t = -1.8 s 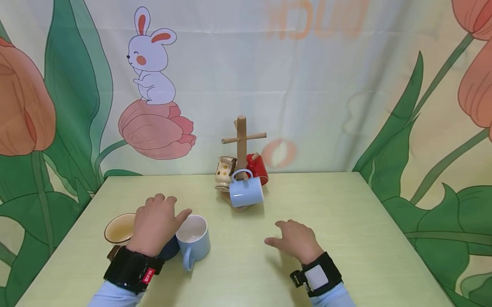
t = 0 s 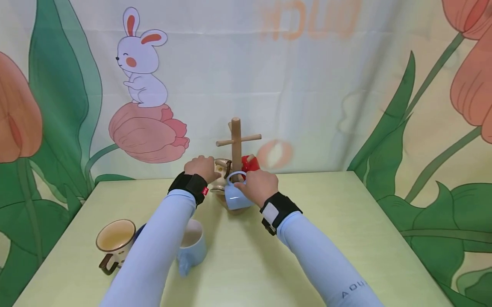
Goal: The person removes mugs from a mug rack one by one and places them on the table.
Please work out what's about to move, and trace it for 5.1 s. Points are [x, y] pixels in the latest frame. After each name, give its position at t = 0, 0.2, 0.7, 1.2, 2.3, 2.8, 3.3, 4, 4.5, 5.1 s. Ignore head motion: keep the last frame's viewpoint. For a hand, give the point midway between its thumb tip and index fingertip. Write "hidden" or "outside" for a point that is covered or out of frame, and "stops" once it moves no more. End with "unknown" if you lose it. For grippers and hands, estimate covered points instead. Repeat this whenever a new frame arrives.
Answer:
light blue mug: [237, 194] [237, 194] [237, 194] [237, 194] [242, 192] [242, 191] [244, 191] [246, 189] [249, 188] [251, 187]
right hand: [238, 184] [237, 181] [236, 182] [237, 182] [243, 178] [245, 178] [247, 177] stops

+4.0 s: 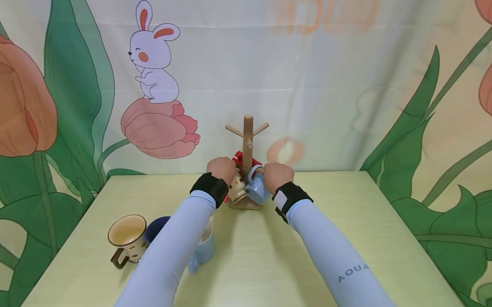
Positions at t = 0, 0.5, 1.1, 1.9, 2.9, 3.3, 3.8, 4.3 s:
light blue mug: [257, 188] [259, 187] [261, 185] [261, 185] [263, 184] [263, 184] [267, 184] [272, 184]
left hand: [226, 170] [228, 170] [228, 172] [223, 179] [216, 188] stops
right hand: [257, 173] [258, 172] [258, 172] [268, 176] [258, 179] [258, 179] [262, 179] [267, 179]

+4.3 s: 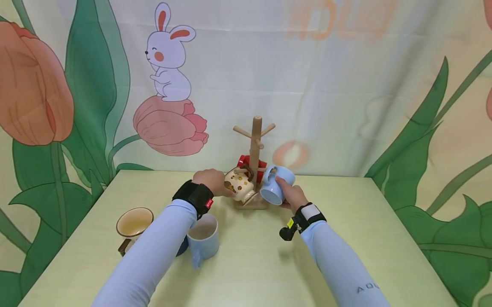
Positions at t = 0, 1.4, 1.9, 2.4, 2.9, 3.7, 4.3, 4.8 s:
light blue mug: [277, 185] [283, 191] [280, 192] [273, 192] [267, 193] [261, 201] [257, 207] [254, 212]
left hand: [224, 189] [243, 193] [250, 198] [251, 199] [252, 202] [249, 210] [246, 219] [243, 224]
right hand: [272, 180] [278, 186] [274, 186] [268, 187] [264, 190] [258, 199] [254, 204] [256, 207]

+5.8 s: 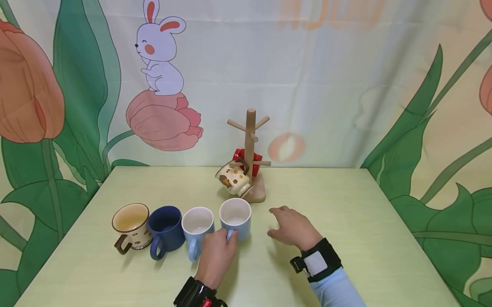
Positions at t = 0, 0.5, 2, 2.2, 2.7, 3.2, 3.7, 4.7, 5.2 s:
light blue mug: [235, 219] [232, 224] [230, 228] stops
left hand: [230, 229] [227, 232] [221, 233] [220, 228] [218, 215] [212, 199] [209, 184] [216, 167] [226, 166]
right hand: [263, 214] [262, 214] [260, 214] [260, 214] [261, 213] [262, 210] [264, 202] [264, 171] [258, 167]

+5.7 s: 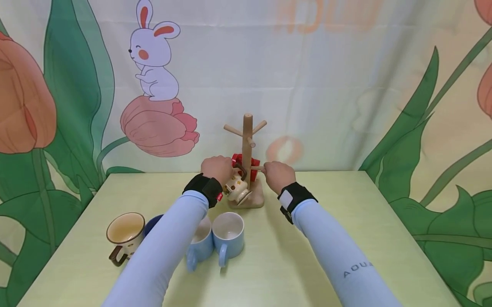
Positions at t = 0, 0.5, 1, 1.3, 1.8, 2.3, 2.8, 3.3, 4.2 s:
left hand: [228, 169] [225, 172] [225, 172] [228, 175] [229, 176] [233, 177] stops

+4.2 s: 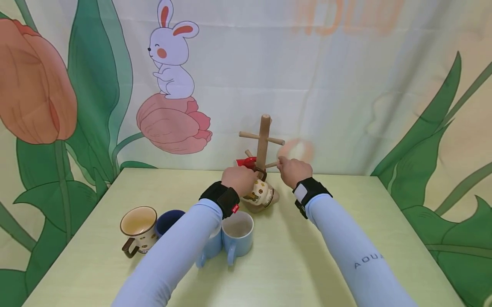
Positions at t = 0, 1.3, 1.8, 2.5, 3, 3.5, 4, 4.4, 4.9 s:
left hand: [247, 178] [232, 164] [235, 166] [235, 168] [235, 170] [234, 172] [235, 174] stops
right hand: [269, 162] [247, 180] [249, 179] [252, 180] [256, 179] [259, 177] [264, 177] [268, 175] [270, 174]

